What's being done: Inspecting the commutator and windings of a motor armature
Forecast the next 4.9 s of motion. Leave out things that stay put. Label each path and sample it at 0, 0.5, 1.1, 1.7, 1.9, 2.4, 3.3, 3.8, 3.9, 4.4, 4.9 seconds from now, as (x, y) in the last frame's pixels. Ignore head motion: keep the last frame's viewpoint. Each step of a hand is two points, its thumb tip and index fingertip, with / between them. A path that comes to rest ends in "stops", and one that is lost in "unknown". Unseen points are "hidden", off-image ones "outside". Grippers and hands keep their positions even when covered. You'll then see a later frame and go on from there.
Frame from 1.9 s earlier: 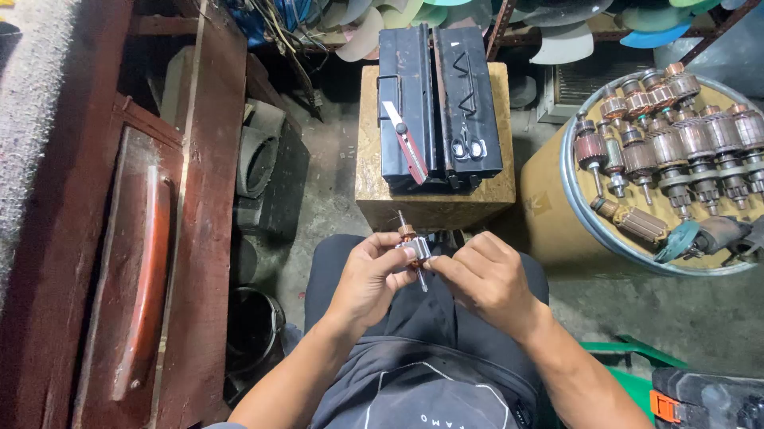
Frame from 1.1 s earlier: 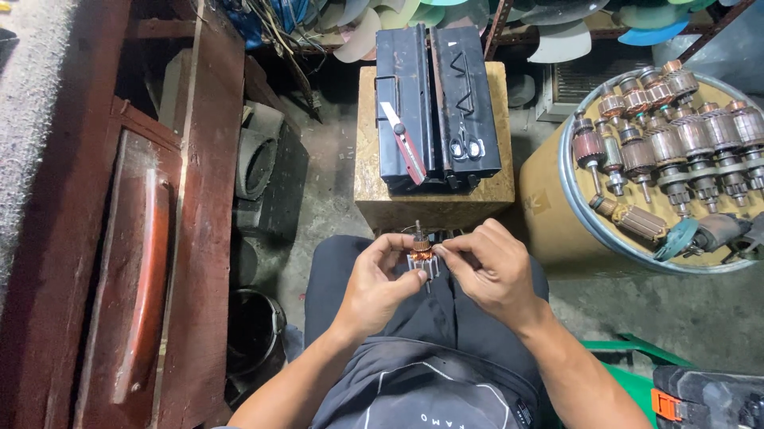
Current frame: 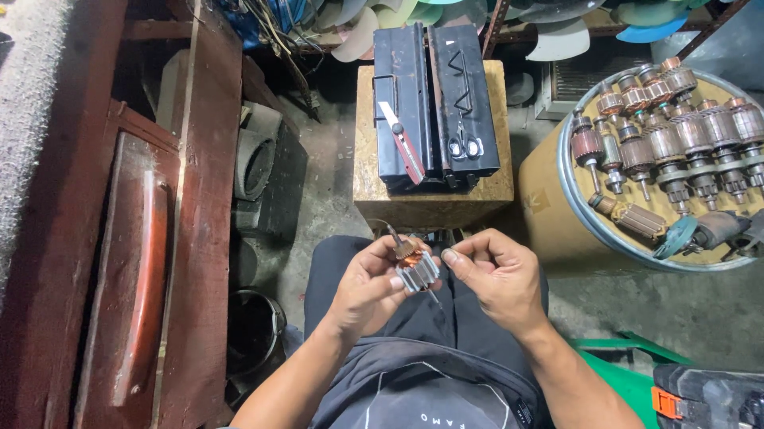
small motor armature with copper windings: (417, 269) (411, 246) (417, 244) (421, 257) (422, 260) (427, 261) (420, 269) (410, 252) (410, 248) (415, 240) (415, 248)
left hand: (405, 285)/(414, 248) (398, 259)/(419, 229) (410, 246)/(414, 239) (427, 260)/(417, 250) (431, 265)/(419, 248) (423, 278)/(424, 243) (408, 285)/(419, 248) (397, 263)/(416, 229) (397, 260)/(416, 226) (403, 248)/(416, 229) (420, 250)/(411, 241)
right hand: (449, 257)/(454, 254) (442, 269)/(438, 263) (444, 262)/(434, 259) (440, 251)/(437, 252) (438, 247)/(438, 249) (447, 253)/(450, 250) (452, 253)/(456, 251) (441, 263)/(437, 256) stops

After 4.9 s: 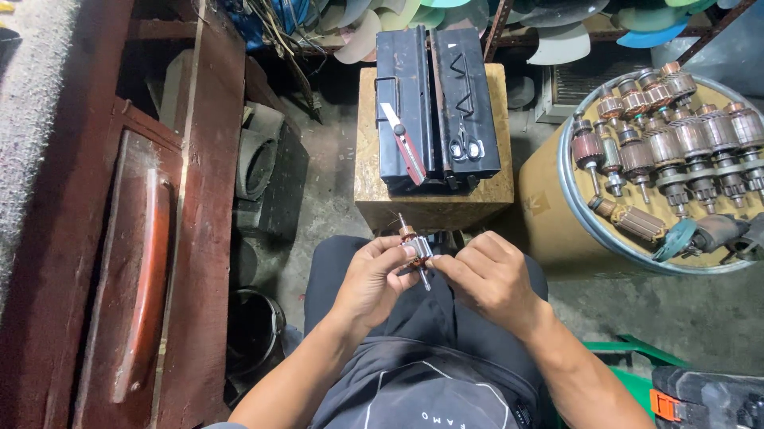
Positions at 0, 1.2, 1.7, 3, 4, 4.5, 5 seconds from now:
small motor armature with copper windings: (414, 248) (427, 261) (424, 269) (413, 236) (415, 238) (414, 235) (422, 256)
left hand: (420, 250)/(411, 241) (424, 279)/(421, 246) (419, 285)/(418, 248) (401, 247)/(410, 224) (416, 241)/(406, 228) (419, 237)/(406, 225) (422, 271)/(413, 240)
right hand: (442, 262)/(436, 262) (447, 248)/(452, 248) (448, 252)/(455, 250) (440, 264)/(437, 262) (428, 261)/(429, 250) (428, 259)/(427, 248) (440, 292)/(447, 268)

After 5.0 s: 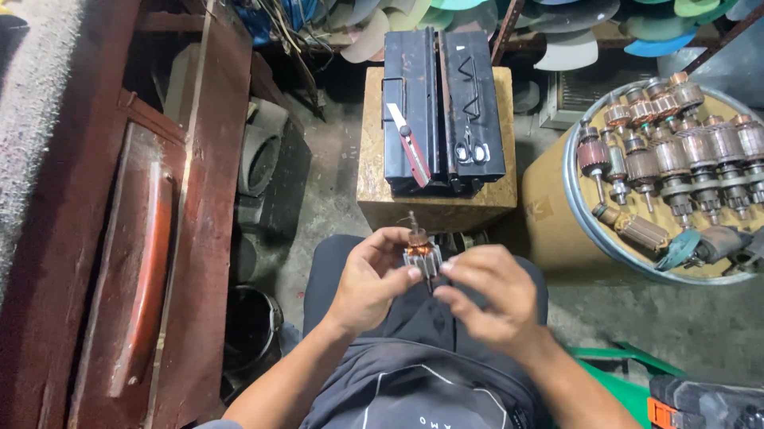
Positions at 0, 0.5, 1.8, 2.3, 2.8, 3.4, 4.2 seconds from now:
small motor armature with copper windings: (421, 256) (438, 274) (421, 213) (430, 220) (414, 226) (419, 247) (429, 253)
left hand: (421, 272)/(413, 240) (437, 294)/(438, 255) (407, 219)/(417, 195) (414, 228)/(423, 200) (402, 234)/(409, 212) (421, 247)/(414, 236) (436, 262)/(427, 238)
right hand: (439, 293)/(447, 269) (453, 262)/(443, 262) outside/(345, 414) (578, 418)/(548, 341) (441, 284)/(437, 273) (445, 253)/(433, 253) (441, 236)/(438, 236)

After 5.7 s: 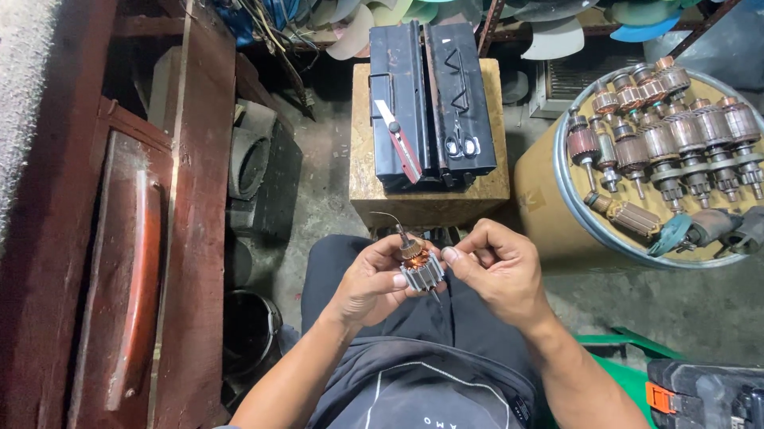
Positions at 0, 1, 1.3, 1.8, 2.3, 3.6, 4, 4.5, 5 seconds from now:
small motor armature with copper windings: (421, 269) (417, 236) (419, 245) (415, 253) (421, 258) (424, 258) (426, 261) stops
left hand: (409, 280)/(423, 243) (404, 245)/(421, 222) (416, 247)/(412, 235) (425, 254)/(412, 243) (433, 263)/(416, 244) (432, 255)/(423, 249) (433, 259)/(424, 252) (433, 269)/(424, 250) (428, 276)/(426, 241)
right hand: (449, 252)/(456, 260) (445, 262)/(438, 260) (442, 264)/(434, 262) (442, 258)/(437, 256) (441, 249)/(440, 249) (442, 242)/(442, 242) (438, 236)/(440, 235) (438, 237)/(441, 238) (446, 245)/(455, 248)

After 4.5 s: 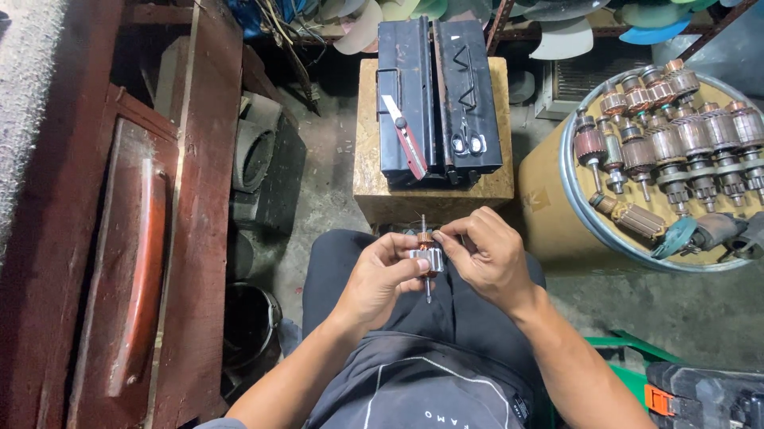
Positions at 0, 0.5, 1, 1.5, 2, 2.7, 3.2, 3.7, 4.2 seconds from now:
small motor armature with copper windings: (426, 257) (427, 257) (424, 263) (413, 253) (414, 235) (416, 234) (415, 245) (418, 249) (424, 253)
left hand: (433, 263)/(425, 244) (428, 270)/(426, 235) (416, 275)/(424, 238) (402, 262)/(417, 228) (400, 248)/(420, 215) (406, 239)/(415, 220) (421, 247)/(409, 237) (429, 254)/(417, 238) (428, 268)/(421, 236)
right hand: (439, 230)/(442, 232) (447, 239)/(456, 242) (453, 245)/(461, 248) (447, 252)/(451, 251) (444, 259)/(441, 251) (443, 260)/(436, 254) (440, 254)/(435, 255) (438, 245)/(437, 245) (444, 239)/(447, 240)

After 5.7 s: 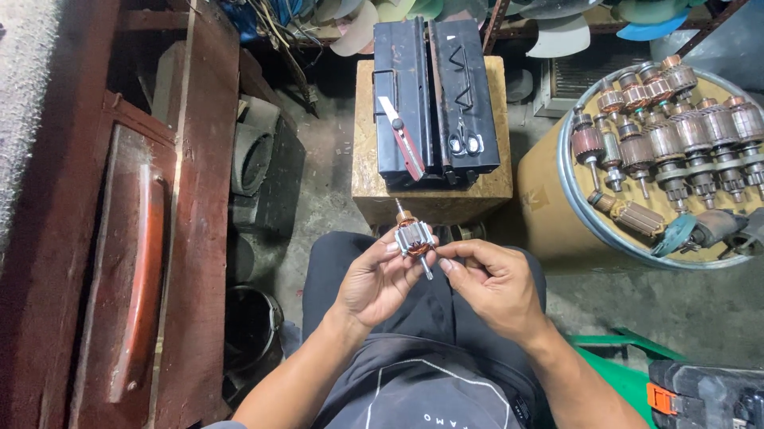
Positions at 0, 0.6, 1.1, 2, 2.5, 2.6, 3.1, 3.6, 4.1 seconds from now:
small motor armature with copper windings: (413, 237) (414, 243) (418, 250) (424, 254) (424, 255) (424, 256) (425, 259) (424, 266) (412, 251)
left hand: (401, 247)/(417, 218) (414, 245)/(410, 234) (426, 255)/(415, 241) (427, 251)/(422, 247) (429, 253)/(423, 248) (430, 253)/(425, 248) (430, 269)/(426, 240) (420, 280)/(421, 242) (401, 265)/(415, 230)
right hand: (444, 267)/(440, 257) (439, 254)/(433, 256) (438, 243)/(438, 243) (437, 235)/(438, 237) (435, 237)/(438, 238) (437, 235)/(439, 236) (439, 236)/(443, 239) (449, 246)/(457, 248) (443, 254)/(444, 250)

